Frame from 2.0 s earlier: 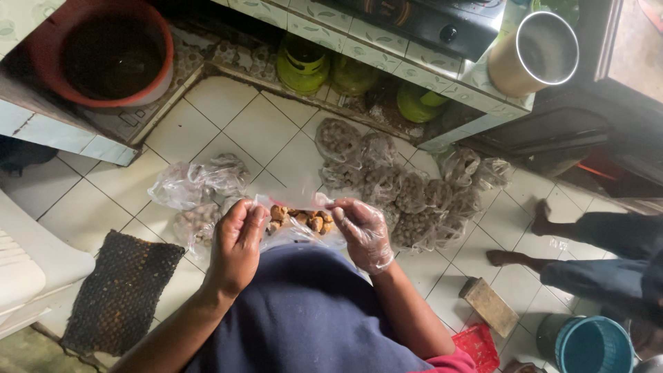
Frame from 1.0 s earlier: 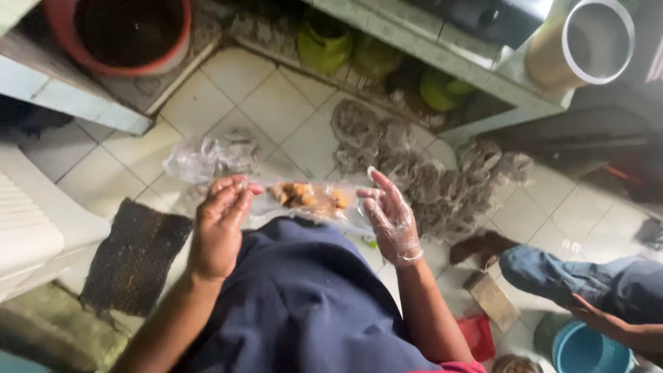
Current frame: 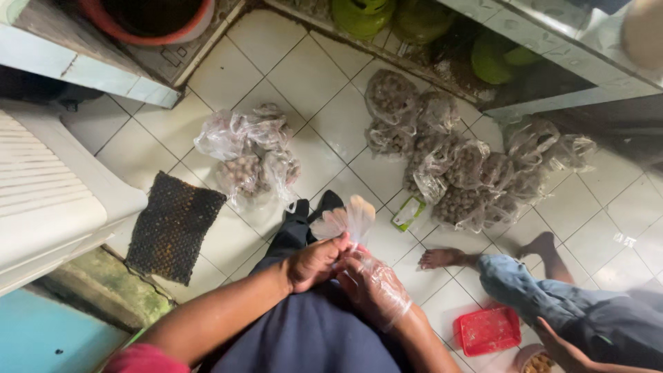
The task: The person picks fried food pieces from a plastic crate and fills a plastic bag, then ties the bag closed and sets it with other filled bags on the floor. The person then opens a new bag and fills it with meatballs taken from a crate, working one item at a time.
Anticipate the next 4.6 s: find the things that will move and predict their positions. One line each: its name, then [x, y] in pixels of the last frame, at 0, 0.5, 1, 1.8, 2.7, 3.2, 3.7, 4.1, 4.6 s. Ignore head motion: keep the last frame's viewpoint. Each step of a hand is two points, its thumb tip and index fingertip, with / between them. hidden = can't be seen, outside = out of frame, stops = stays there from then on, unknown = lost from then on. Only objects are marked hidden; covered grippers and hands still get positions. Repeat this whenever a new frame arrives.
clear plastic bag of fried food pieces: [347, 221] [327, 178] [327, 153] [347, 141] stops
left hand: [347, 231]/[370, 249] [363, 167]/[360, 179] [374, 158]/[347, 153] [370, 205]/[357, 201] [553, 341]/[533, 320] outside outside outside outside
right hand: [341, 276]/[339, 265] [358, 285]/[362, 273] [359, 296]/[363, 285] [389, 324]/[386, 321] outside outside outside outside outside

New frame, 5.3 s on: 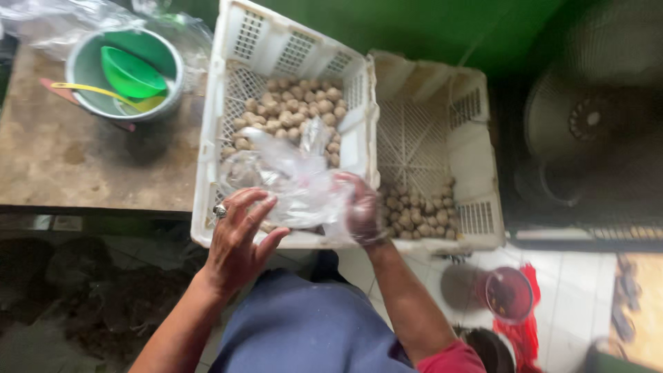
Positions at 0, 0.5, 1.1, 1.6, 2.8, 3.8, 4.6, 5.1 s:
crumpled bundle of clear plastic bags: [309, 189] [371, 168] [377, 204] [410, 190] [390, 164] [379, 171] [360, 187] [362, 186]
clear plastic bag with red print: [271, 186] [329, 166] [327, 203] [255, 205] [256, 190] stops
left hand: [281, 229]/[276, 204] [326, 200]/[304, 146] [296, 233]/[299, 228] [220, 208]/[222, 205] [336, 186]/[327, 159] [325, 157]/[321, 146] [300, 162]/[291, 156] [317, 198]/[297, 173]
right hand: [347, 193]/[340, 178] [395, 156]/[386, 147] [404, 219]/[398, 197] [442, 195]/[439, 188] [415, 155]/[395, 145] [405, 167]/[389, 160] [383, 176]/[370, 169] [380, 179]/[369, 169]

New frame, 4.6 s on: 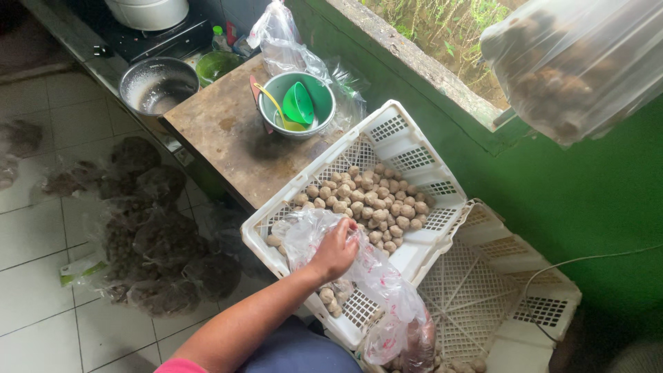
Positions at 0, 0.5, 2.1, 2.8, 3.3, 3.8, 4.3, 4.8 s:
crumpled bundle of clear plastic bags: [388, 295] [392, 296] [467, 216] [469, 200] [469, 190] [476, 192] stops
clear plastic bag with red print: [308, 234] [308, 234] [328, 263] [331, 262] [331, 254] [333, 236] [358, 232] [347, 229]
left hand: [357, 237]/[354, 227] [348, 274]/[348, 243] [328, 254]/[324, 253] [336, 244]/[329, 243] [318, 239]/[330, 225] [325, 198]/[329, 183] [327, 265]/[344, 225] [336, 180]/[339, 175]
right hand: [417, 305]/[409, 290] [411, 304]/[408, 288] [495, 245]/[512, 233] unknown

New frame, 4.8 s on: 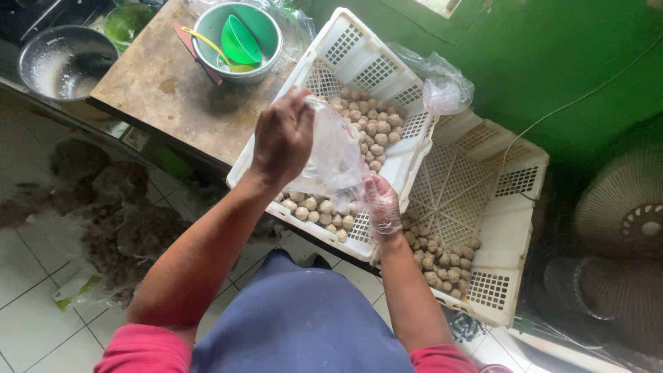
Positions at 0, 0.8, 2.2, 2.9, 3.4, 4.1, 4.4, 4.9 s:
clear plastic bag with red print: [331, 155] [329, 205] [34, 284] [132, 215] [203, 120] [356, 191] [333, 201] [324, 207]
left hand: [307, 104]/[309, 99] [305, 179]/[278, 138] [96, 347]/[105, 295] [283, 318]/[299, 255] [451, 221]/[470, 189] [403, 317]/[441, 297] [312, 190]/[322, 137] [280, 194]/[277, 195]
right hand: [370, 178]/[362, 175] [370, 252]/[364, 257] [312, 183]/[311, 167] [351, 181]/[340, 172] [405, 187]/[387, 177] [338, 213]/[332, 186] [325, 254]/[314, 224] [342, 202]/[344, 181]

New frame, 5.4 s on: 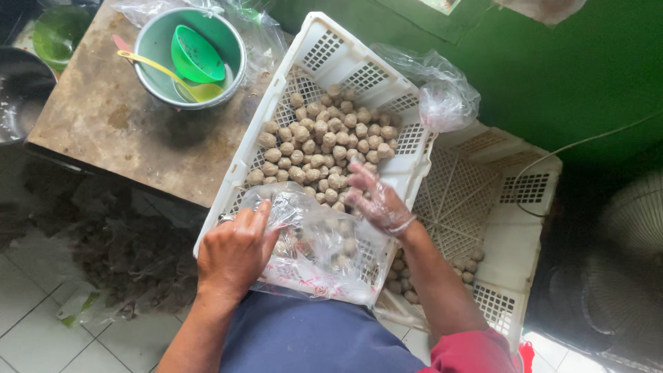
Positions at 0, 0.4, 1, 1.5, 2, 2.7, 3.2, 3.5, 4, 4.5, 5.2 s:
clear plastic bag with red print: [316, 245] [317, 245] [302, 242] [313, 242] [319, 242] [315, 241] [308, 241] [306, 243] [298, 242] [295, 241] [311, 241]
left hand: [275, 232]/[266, 203] [277, 230]/[271, 195] [279, 227]/[279, 198] [273, 225]/[271, 203] [271, 222]/[266, 202] [283, 228]/[268, 224] [286, 238]/[290, 206] [292, 246]/[279, 238] [288, 234]/[272, 240] [278, 223]/[275, 223] [277, 224]/[272, 221]
right hand: [346, 197]/[352, 162] [369, 158]/[366, 156] [334, 267]/[343, 239] [349, 245]/[348, 239] [359, 179]/[354, 178] [351, 192]/[346, 183] [354, 195]/[349, 183] [346, 217]/[347, 198] [335, 233]/[330, 226] [322, 260]/[322, 243] [356, 204]/[352, 198]

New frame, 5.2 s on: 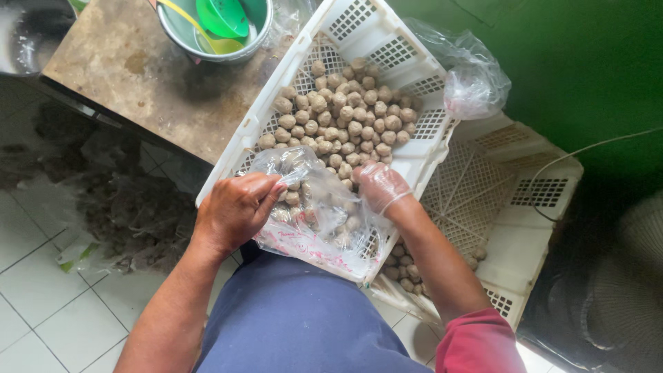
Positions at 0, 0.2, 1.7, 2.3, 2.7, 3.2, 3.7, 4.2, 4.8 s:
clear plastic bag with red print: [316, 210] [316, 209] [303, 207] [315, 211] [314, 211] [312, 214] [304, 214] [308, 214] [311, 211]
small handful of meatballs: hidden hidden hidden [361, 167] [372, 183] hidden hidden hidden hidden
right hand: [364, 185]/[361, 179] [369, 184]/[366, 175] [291, 228]/[293, 218] [365, 176]/[358, 172] [354, 194]/[353, 190] [342, 171]/[340, 168] [334, 213]/[328, 197] [352, 176]/[347, 159] [374, 159]/[369, 162]

